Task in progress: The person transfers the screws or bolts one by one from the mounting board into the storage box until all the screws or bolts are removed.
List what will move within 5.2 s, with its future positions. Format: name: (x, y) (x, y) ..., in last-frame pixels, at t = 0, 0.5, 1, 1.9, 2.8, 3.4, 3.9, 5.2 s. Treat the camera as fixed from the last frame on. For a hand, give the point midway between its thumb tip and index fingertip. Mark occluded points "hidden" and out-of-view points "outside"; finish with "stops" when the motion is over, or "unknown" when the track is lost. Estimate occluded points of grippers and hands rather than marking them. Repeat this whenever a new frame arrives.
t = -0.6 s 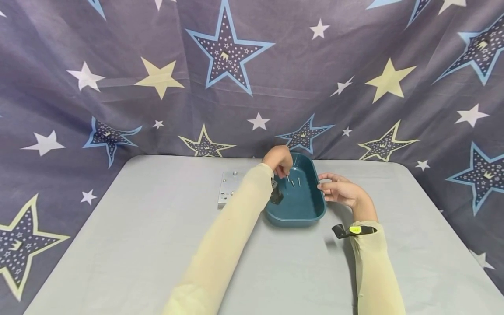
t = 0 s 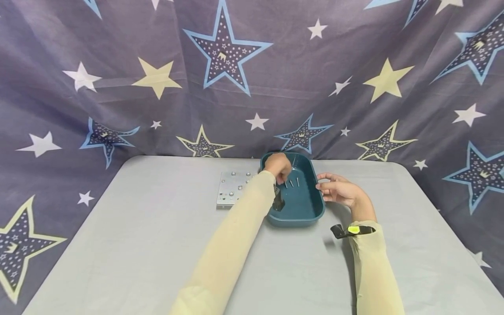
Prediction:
left hand: (275, 174) (275, 176) (275, 177) (289, 168) (251, 154) (241, 165) (222, 175) (217, 182)

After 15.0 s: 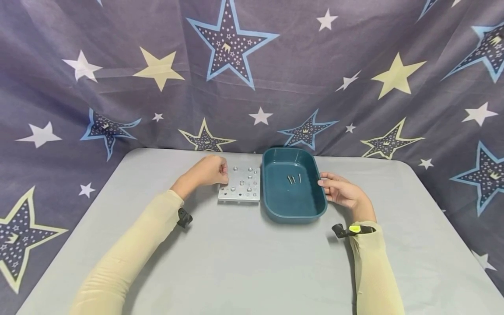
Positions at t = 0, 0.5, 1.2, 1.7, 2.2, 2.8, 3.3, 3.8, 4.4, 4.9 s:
silver bolt: (224, 174) (225, 174) (226, 176) (225, 173) (232, 172) (252, 169) (276, 169) (292, 170) (288, 175) (286, 181)
left hand: (218, 177) (219, 178) (219, 178) (219, 174) (224, 169) (244, 165) (268, 162) (283, 163) (280, 171) (276, 174)

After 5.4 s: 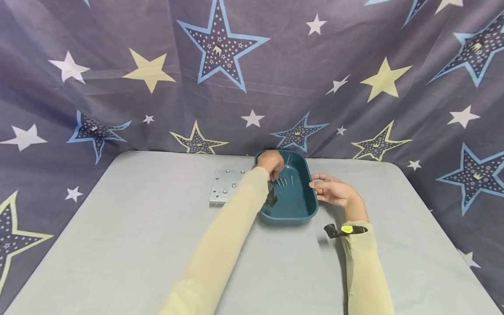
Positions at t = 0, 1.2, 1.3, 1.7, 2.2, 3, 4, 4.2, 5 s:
left hand: (267, 176) (268, 172) (268, 172) (273, 177) (273, 157) (250, 150) (230, 182) (228, 185) (227, 188)

